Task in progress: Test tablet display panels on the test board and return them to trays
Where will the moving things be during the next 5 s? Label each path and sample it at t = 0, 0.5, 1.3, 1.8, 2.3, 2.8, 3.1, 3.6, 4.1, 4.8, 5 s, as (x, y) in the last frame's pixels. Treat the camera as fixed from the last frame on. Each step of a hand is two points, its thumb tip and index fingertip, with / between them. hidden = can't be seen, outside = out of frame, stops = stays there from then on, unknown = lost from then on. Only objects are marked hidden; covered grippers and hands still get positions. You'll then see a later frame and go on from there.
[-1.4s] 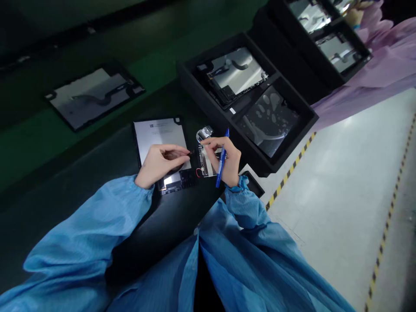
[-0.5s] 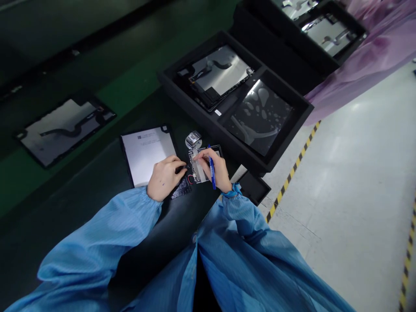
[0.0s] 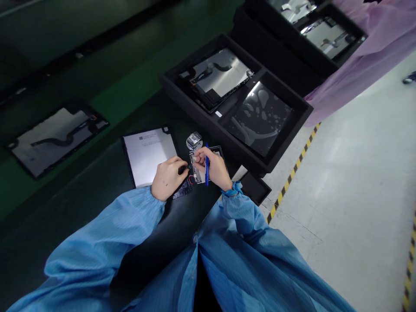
tablet display panel with silver back: (155, 160) (156, 163) (152, 168) (150, 172) (149, 170) (154, 170) (149, 168) (152, 166) (157, 171) (162, 171) (167, 174)
blue pen: (207, 165) (209, 177) (198, 179) (189, 180) (218, 165) (219, 163) (184, 173) (182, 173) (194, 134) (213, 177) (225, 184)
left hand: (186, 168)/(188, 167) (158, 173)/(142, 146) (139, 149)/(150, 137) (122, 160)/(145, 158) (116, 162)/(122, 162) (123, 168)/(131, 164) (123, 168)/(140, 161) (123, 168)/(142, 160) (129, 171)/(150, 164) (130, 171)/(151, 165) (130, 173)/(148, 169)
right hand: (195, 164)/(196, 158) (185, 185)/(187, 162) (174, 180)/(185, 132) (174, 172)/(175, 144) (209, 156)/(208, 162) (211, 152)/(210, 161) (166, 175)/(178, 136) (161, 173)/(181, 135) (172, 117)/(178, 119) (189, 170)/(191, 171) (192, 178)/(198, 185)

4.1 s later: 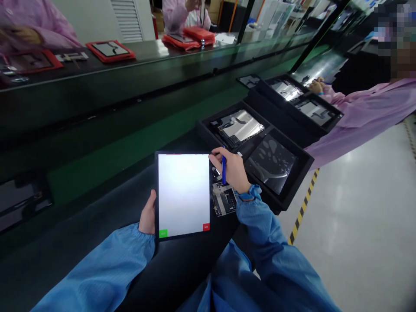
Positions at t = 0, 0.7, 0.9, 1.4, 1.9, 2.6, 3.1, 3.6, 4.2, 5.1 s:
tablet display panel with silver back: (184, 195) (184, 196) (188, 200) (192, 206) (189, 202) (187, 199) (185, 198) (178, 197) (169, 196) (167, 202)
blue pen: (224, 168) (247, 207) (263, 213) (240, 172) (220, 163) (217, 161) (193, 199) (230, 205) (234, 197) (212, 200)
left hand: (157, 192)/(173, 188) (158, 192)/(174, 189) (158, 194)/(171, 193) (171, 196)/(182, 197) (165, 189)/(183, 188) stops
right hand: (210, 154)/(211, 155) (225, 198)/(227, 199) (232, 205)/(239, 211) (214, 163)/(214, 141) (209, 159)/(207, 134) (205, 152)/(207, 150) (183, 217)/(176, 182) (216, 191)/(211, 188) (227, 187)/(223, 186) (207, 201)/(213, 195)

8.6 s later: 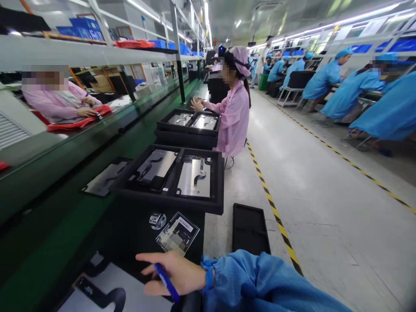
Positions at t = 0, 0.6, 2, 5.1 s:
blue pen: (166, 281) (186, 247) (181, 242) (190, 239)
right hand: (137, 307)/(135, 256) (173, 262)/(164, 235) (171, 248)/(163, 232) (170, 243)/(168, 237)

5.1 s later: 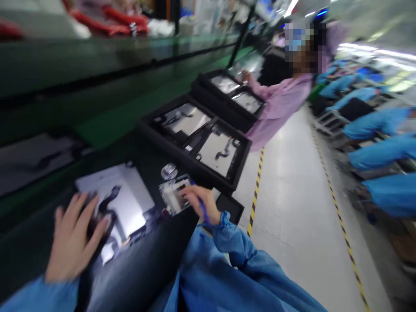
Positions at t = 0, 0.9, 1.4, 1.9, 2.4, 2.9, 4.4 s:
tablet display panel with silver back: hidden (121, 200) (120, 207) (117, 204) (123, 209) (123, 206) (121, 203)
blue pen: (202, 206) (150, 224) (153, 207) (166, 213) (168, 217) (178, 213) (192, 192)
right hand: (184, 200)/(180, 194) (121, 224)/(137, 227) (128, 205)/(135, 203) (136, 211)/(146, 212) (148, 209)/(152, 211) (153, 205)/(158, 209) (179, 187)/(179, 180)

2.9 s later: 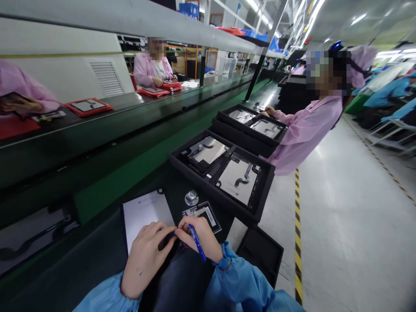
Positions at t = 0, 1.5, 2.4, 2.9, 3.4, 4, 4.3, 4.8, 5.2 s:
blue pen: (197, 243) (211, 221) (208, 222) (208, 222) (208, 222) (197, 223) (195, 223) (188, 241) (189, 240)
test circuit board: (203, 219) (197, 223) stops
left hand: (174, 235)/(176, 230) (173, 224)/(172, 225) (178, 227)/(177, 228) (178, 228)/(178, 229) (178, 227)/(179, 229) (179, 227)/(178, 230) (179, 226)/(178, 230) (111, 255)/(112, 239) (102, 229)/(123, 225)
right hand: (174, 231)/(179, 236) (199, 215)/(199, 207) (198, 218)/(197, 211) (198, 218)/(197, 211) (198, 218)/(197, 211) (186, 221)/(193, 202) (182, 221)/(194, 199) (179, 263)/(170, 217) (171, 258)/(169, 210)

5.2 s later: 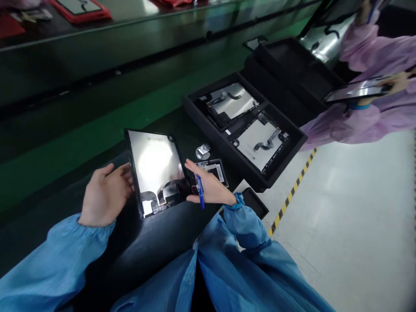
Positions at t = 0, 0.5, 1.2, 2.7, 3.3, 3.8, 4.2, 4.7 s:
tablet display panel with silver back: (158, 172) (201, 158) (157, 178) (161, 175) (160, 167) (162, 167) stops
blue pen: (200, 190) (223, 166) (230, 177) (215, 184) (186, 177) (208, 165) (193, 147) (206, 176)
left hand: (117, 160)/(138, 162) (152, 163)/(161, 157) (125, 166)/(137, 157) (135, 168)/(147, 162) (131, 166)/(148, 159) (130, 167)/(148, 161) (134, 169)/(151, 163) (132, 167)/(148, 163)
right hand: (182, 199)/(184, 159) (209, 153)/(205, 136) (220, 160)/(217, 159) (201, 167)/(205, 153) (170, 172)/(189, 142) (192, 145)/(190, 138) (173, 136)/(185, 144) (183, 171)/(186, 171)

